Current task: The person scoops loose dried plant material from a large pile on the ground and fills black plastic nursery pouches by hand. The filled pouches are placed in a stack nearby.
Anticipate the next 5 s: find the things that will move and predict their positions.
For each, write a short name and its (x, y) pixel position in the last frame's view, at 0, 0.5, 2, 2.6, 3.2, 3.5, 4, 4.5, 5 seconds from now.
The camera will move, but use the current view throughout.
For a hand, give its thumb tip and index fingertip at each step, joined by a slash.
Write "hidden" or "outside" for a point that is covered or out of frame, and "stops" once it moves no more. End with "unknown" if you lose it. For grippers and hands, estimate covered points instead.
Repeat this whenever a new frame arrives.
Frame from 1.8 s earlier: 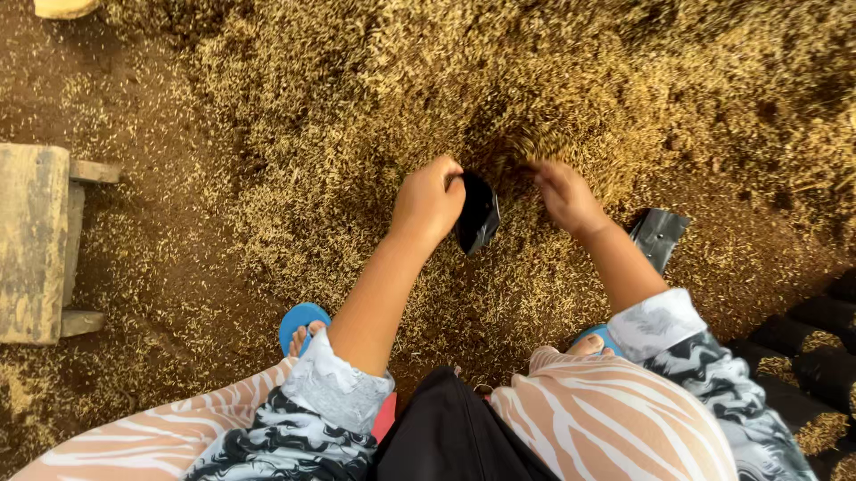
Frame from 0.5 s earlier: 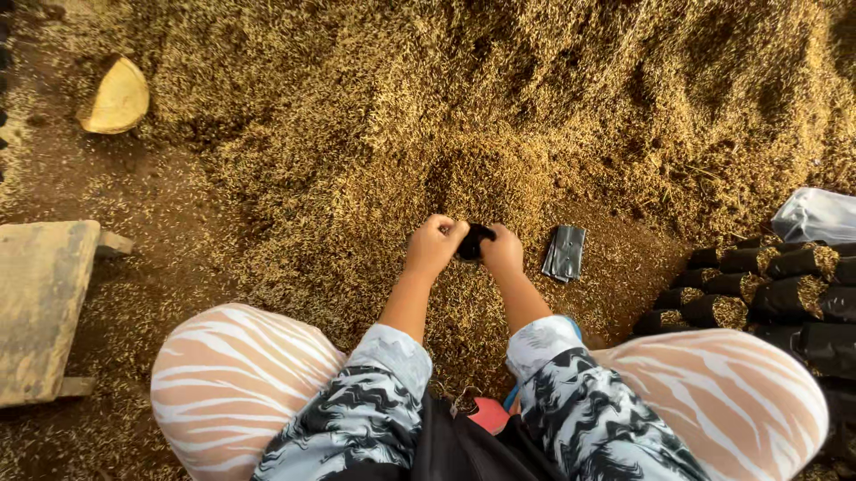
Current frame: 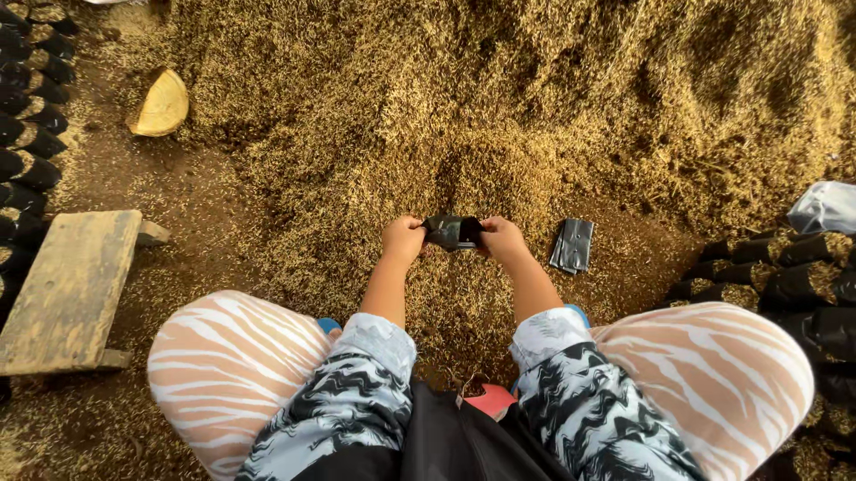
black plastic nursery pouch: (452, 232) (468, 219) (467, 228) stops
left hand: (422, 229)/(422, 228) (455, 220)/(433, 225) (454, 209)/(451, 211) (450, 209)/(447, 214) (449, 208)/(447, 212) (450, 209)/(448, 212) (447, 213)/(446, 211) (445, 214)/(445, 216) (448, 225)/(439, 231)
right hand: (475, 232)/(475, 228) (482, 233)/(483, 232) (473, 195)/(473, 191) (473, 224)/(471, 217) (483, 210)/(503, 182) (479, 203)/(485, 192) (475, 213)/(474, 205) (478, 200)/(484, 203) (487, 209)/(489, 196)

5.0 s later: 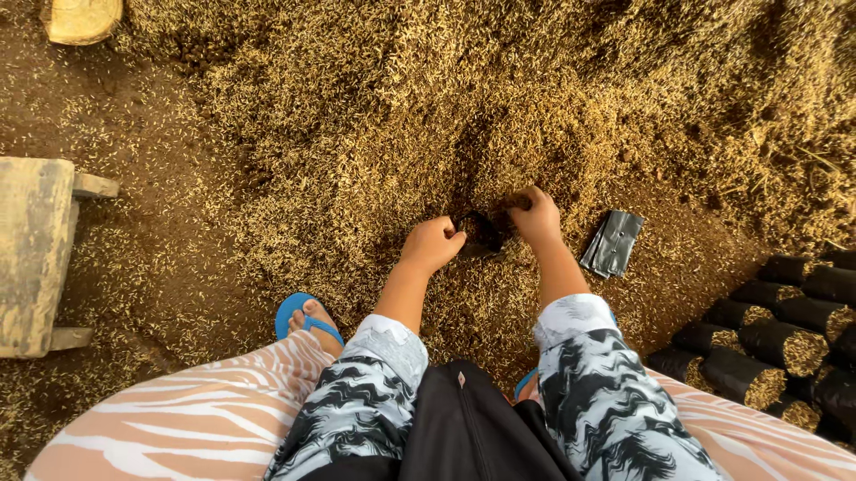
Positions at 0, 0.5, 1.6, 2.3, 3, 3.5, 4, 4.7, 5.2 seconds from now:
black plastic nursery pouch: (480, 235) (467, 240) (468, 246) (470, 238) (472, 253) (475, 239) (469, 242) (476, 238) (475, 235)
left hand: (464, 236)/(451, 239) (457, 237)/(456, 238) (452, 232)/(450, 229) (453, 235)/(453, 236) (481, 226)/(477, 226) (459, 248)/(447, 249) (451, 232)/(448, 241) (461, 227)/(451, 221) (462, 236)/(443, 233)
right hand: (512, 212)/(516, 194) (479, 246)/(469, 233) (484, 236)/(488, 227) (469, 268)/(471, 235) (496, 252)/(519, 211) (502, 224)/(502, 218) (478, 259)/(467, 242) (498, 197)/(481, 181) (492, 199)/(497, 172)

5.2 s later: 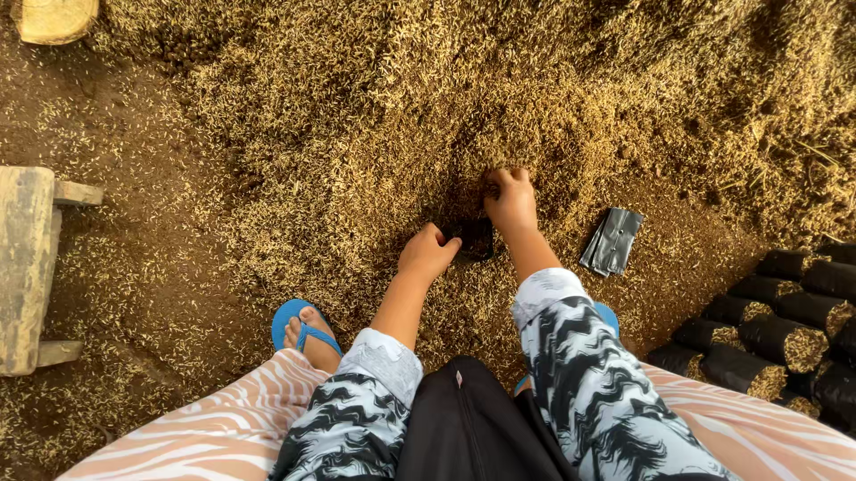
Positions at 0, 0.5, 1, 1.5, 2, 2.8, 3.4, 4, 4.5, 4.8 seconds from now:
left hand: (459, 243)/(440, 239) (469, 259)/(458, 264) (457, 256)/(453, 260) (457, 251)/(453, 263) (460, 239)/(449, 235) (459, 239)/(450, 236) (456, 236)/(452, 244) (461, 233)/(451, 238) (460, 228)/(456, 227) (459, 230)/(458, 230)
right hand: (490, 204)/(495, 176) (490, 229)/(481, 217) (482, 273)/(467, 242) (482, 272)/(474, 261) (505, 154)/(503, 131) (486, 232)/(479, 215) (481, 263)/(470, 239) (484, 215)/(510, 187) (483, 228)/(484, 216) (489, 249)/(476, 238)

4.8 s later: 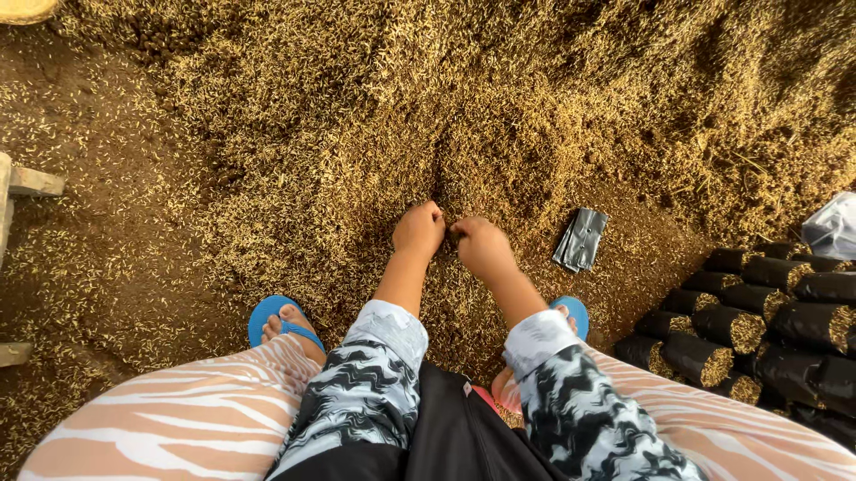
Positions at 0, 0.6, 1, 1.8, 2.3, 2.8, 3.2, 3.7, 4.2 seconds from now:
left hand: (439, 221)/(437, 221) (441, 223)/(436, 224) (442, 225)/(432, 219) (448, 239)/(428, 221) (448, 229)/(433, 232) (446, 233)/(432, 234) (440, 236)/(431, 237) (435, 236)/(432, 236) (446, 215)/(441, 214)
right hand: (468, 237)/(455, 228) (459, 252)/(451, 235) (457, 228)/(470, 225) (460, 240)/(478, 230) (505, 208)/(534, 217) (472, 205)/(484, 194) (460, 220)/(461, 214) (456, 235)/(447, 230) (455, 215)/(458, 208)

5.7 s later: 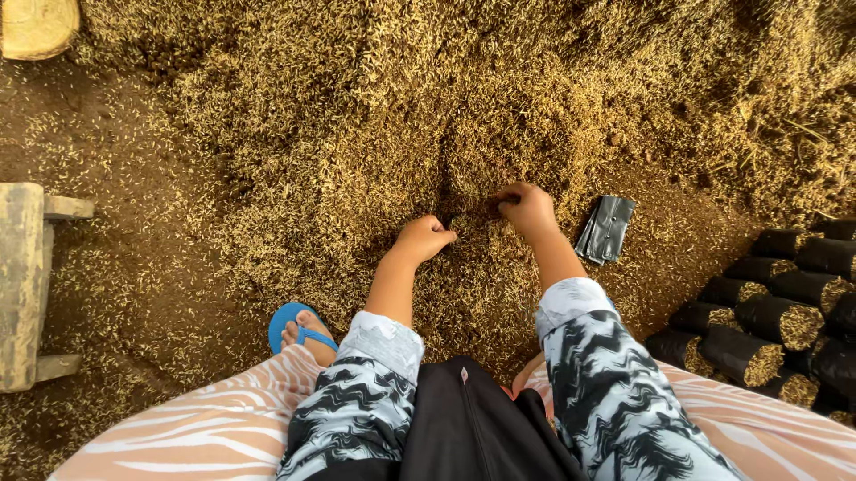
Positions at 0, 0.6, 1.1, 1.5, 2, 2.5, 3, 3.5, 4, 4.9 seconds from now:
black plastic nursery pouch: (465, 235) (457, 242) (456, 247) (458, 242) (459, 245) (467, 252) (499, 235) (781, 124) (837, 195) (796, 217)
left hand: (454, 236)/(442, 236) (450, 234)/(447, 235) (451, 233)/(446, 234) (454, 220)/(448, 222) (454, 232)/(441, 242) (452, 240)/(443, 244) (471, 226)/(460, 237) (624, 198)/(616, 196) (688, 249)/(681, 248) (649, 260)/(645, 258)
right hand: (500, 209)/(501, 193) (476, 239)/(465, 212) (467, 251)/(463, 226) (466, 223)/(471, 217) (463, 263)/(470, 231) (459, 266)/(469, 220) (473, 255)/(484, 206) (702, 163)/(737, 103) (776, 233)/(807, 189) (732, 239)/(790, 219)

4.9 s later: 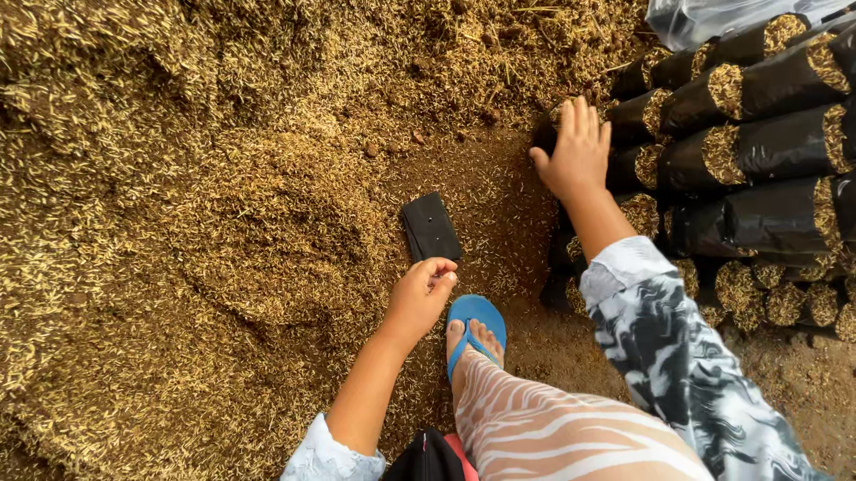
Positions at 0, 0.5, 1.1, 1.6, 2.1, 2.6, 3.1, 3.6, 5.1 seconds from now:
black plastic nursery pouch: (552, 136) (544, 139) (542, 134) (558, 117) stops
black plastic nursery pouch: hidden hidden hidden (418, 230) (377, 251) (357, 268) (382, 260) (345, 256) (259, 364)
left hand: (453, 275)/(453, 267) (447, 283)/(448, 276) (432, 285)/(433, 277) (395, 295)/(394, 297) (369, 291)/(360, 278) (351, 276)/(356, 287) (379, 243)/(371, 234) (351, 270)/(347, 275) (251, 406)/(247, 418)
right hand: (535, 153)/(571, 98) (517, 167)/(554, 120) (517, 154)/(559, 105) (415, 239)/(433, 217) (389, 246)/(394, 238) (381, 233)/(380, 227) (390, 246)/(394, 236) (347, 264)/(356, 253) (285, 336)/(280, 320)

